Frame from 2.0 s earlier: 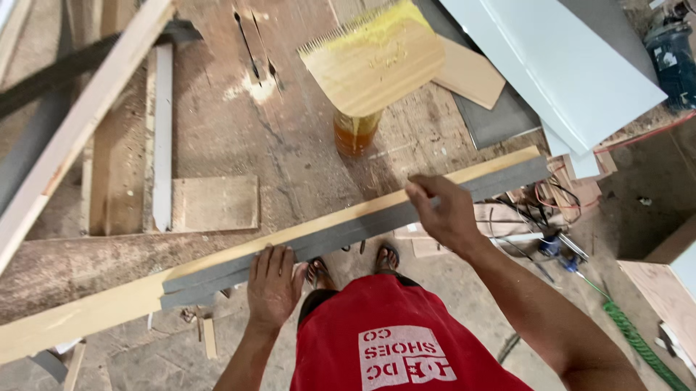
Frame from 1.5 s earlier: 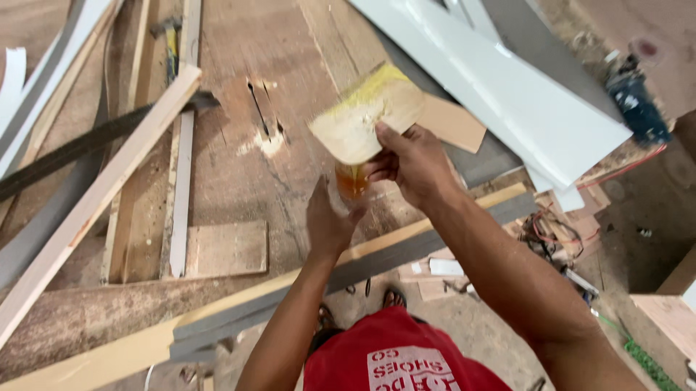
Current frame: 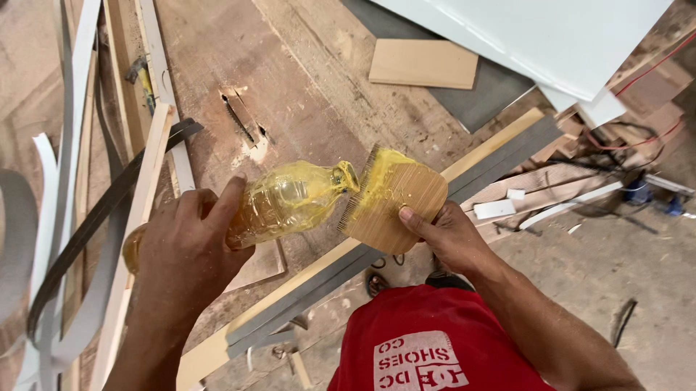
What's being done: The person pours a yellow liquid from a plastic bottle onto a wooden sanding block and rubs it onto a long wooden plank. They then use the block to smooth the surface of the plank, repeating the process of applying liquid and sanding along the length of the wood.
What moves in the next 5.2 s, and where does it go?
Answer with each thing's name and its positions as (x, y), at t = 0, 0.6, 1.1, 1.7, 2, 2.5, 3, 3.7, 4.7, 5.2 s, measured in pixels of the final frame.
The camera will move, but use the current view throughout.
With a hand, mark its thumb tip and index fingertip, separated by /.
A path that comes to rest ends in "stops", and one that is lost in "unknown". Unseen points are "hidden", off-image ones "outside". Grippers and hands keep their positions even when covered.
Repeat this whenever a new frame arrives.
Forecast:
notched wooden spreader block: (393, 200) (380, 225) (371, 229) (369, 231) (370, 232) (382, 188) (425, 131) (663, 115) (689, 173) (676, 187)
plastic bottle of yellow liquid: (241, 215) (235, 225) (221, 230) (221, 233) (219, 238) (236, 250) (279, 232) (280, 128) (311, 126) (311, 126)
left hand: (243, 242)/(240, 184) (238, 240)/(242, 188) (226, 263)/(235, 193) (216, 252)/(230, 196) (214, 253)/(225, 201) (247, 275)/(232, 219) (295, 253)/(264, 211) (314, 152)/(272, 131) (471, 197)/(469, 180) (477, 188)/(481, 173)
right hand: (404, 214)/(396, 202) (393, 231)/(399, 252) (389, 236)/(409, 261) (389, 239)/(400, 261) (388, 240)/(401, 262) (395, 207)/(389, 214) (426, 174)/(428, 172) (677, 131)/(659, 93) outside outside

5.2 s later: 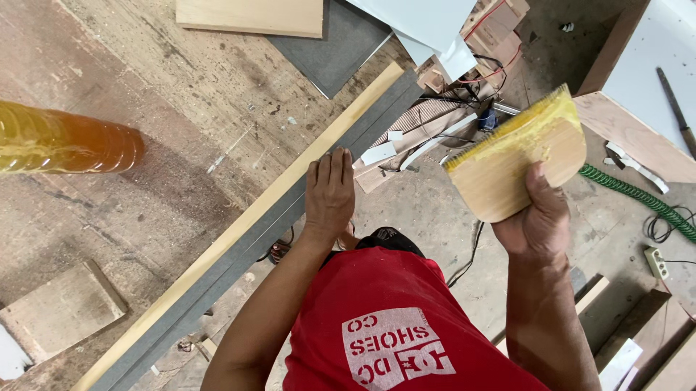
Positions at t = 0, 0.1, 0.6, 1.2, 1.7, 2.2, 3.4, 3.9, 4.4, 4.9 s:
notched wooden spreader block: (517, 156) (513, 148) (403, 131) (390, 124) (391, 127) (405, 137) (407, 116) (420, 129) (398, 111) (399, 115)
right hand: (534, 169)/(534, 141) (525, 163)/(532, 133) (419, 141)/(391, 134) (401, 135)/(378, 128) (405, 143)/(379, 132) (421, 156)/(394, 140) (421, 132)/(397, 119) (441, 145)/(411, 128) (410, 128)/(386, 113) (419, 137)/(389, 118)

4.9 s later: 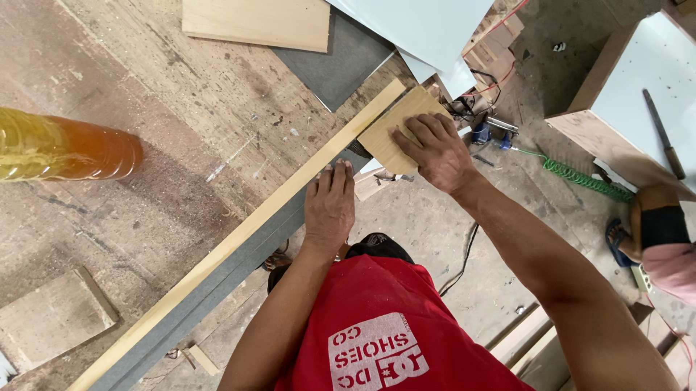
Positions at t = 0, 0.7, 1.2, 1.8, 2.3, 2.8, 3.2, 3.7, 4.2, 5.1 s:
notched wooden spreader block: (402, 129) (419, 110) (426, 115) (390, 147) (380, 145) (370, 191) (358, 171) (358, 178) (359, 191) (316, 213)
left hand: (346, 184)/(348, 165) (348, 184)/(349, 165) (357, 186)/(361, 169) (342, 194)/(340, 177) (310, 223)/(311, 203) (315, 223)/(309, 200) (320, 226)/(309, 200) (321, 228)/(310, 201) (317, 225)/(310, 203) (263, 261)/(263, 245)
right hand: (420, 151)/(392, 132) (438, 131)/(431, 115) (441, 139)/(435, 128) (392, 160)/(393, 157) (398, 170)/(391, 160) (387, 208)/(374, 195) (371, 185)/(350, 175) (371, 192)/(348, 185) (371, 208)/(350, 195) (328, 225)/(308, 217)

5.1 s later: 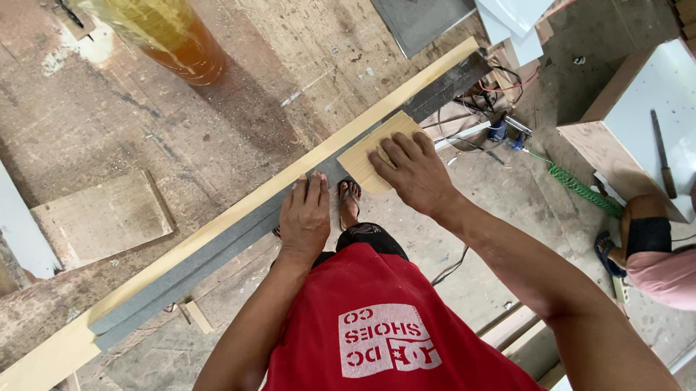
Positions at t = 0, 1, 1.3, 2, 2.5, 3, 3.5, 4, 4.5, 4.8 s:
notched wooden spreader block: (381, 152) (396, 169) (392, 138) (399, 159) (419, 119) (400, 165) (414, 160) (481, 70) (374, 152) (356, 171)
left hand: (321, 193)/(324, 177) (321, 190)/(323, 177) (321, 191)/(323, 177) (320, 192)/(323, 177) (319, 192)/(323, 178) (320, 190)/(323, 178) (322, 191)/(324, 178) (322, 192)/(325, 179) (325, 193)/(325, 177) (297, 211)/(297, 198)
right hand: (391, 165)/(372, 155) (408, 186)/(388, 172) (404, 154)/(381, 143) (407, 181)/(394, 162) (423, 135)/(408, 122) (412, 185)/(396, 168) (426, 184)/(410, 168) (492, 95)/(482, 71) (390, 179)/(378, 159) (368, 195)/(359, 172)

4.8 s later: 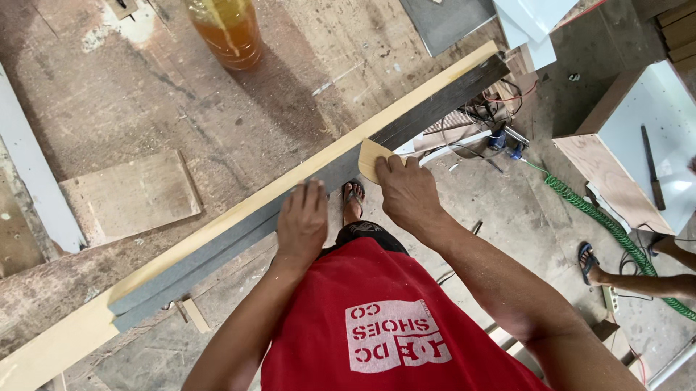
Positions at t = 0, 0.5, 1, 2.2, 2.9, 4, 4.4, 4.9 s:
notched wooden spreader block: (378, 162) (373, 192) (370, 161) (369, 171) (368, 200) (392, 151) (417, 139) (494, 104)
right hand: (390, 186)/(381, 163) (383, 205)/(364, 194) (381, 179)/(356, 169) (377, 186)/(354, 175) (377, 219)/(355, 204) (396, 170)/(374, 155) (419, 166)/(396, 147) (486, 127)/(482, 107)

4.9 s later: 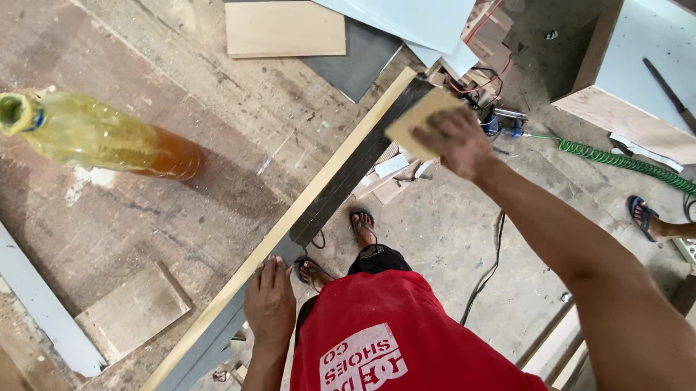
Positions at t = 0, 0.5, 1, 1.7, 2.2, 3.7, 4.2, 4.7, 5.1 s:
notched wooden spreader block: (425, 124) (417, 119) (410, 110) (418, 107) (427, 117) hidden (270, 271) (237, 350) outside
plastic bottle of yellow liquid: (103, 138) (103, 138) (103, 138) (103, 138) (103, 138) (46, 146) outside outside outside
left hand: (289, 269)/(279, 259) (290, 269)/(280, 258) (291, 269)/(280, 258) (289, 270)/(280, 258) (289, 269)/(279, 258) (135, 176)/(9, 154) outside outside outside
right hand: (429, 144)/(412, 131) (417, 138)/(400, 124) (421, 138)/(395, 118) (423, 128)/(404, 116) (421, 146)/(412, 123) unknown

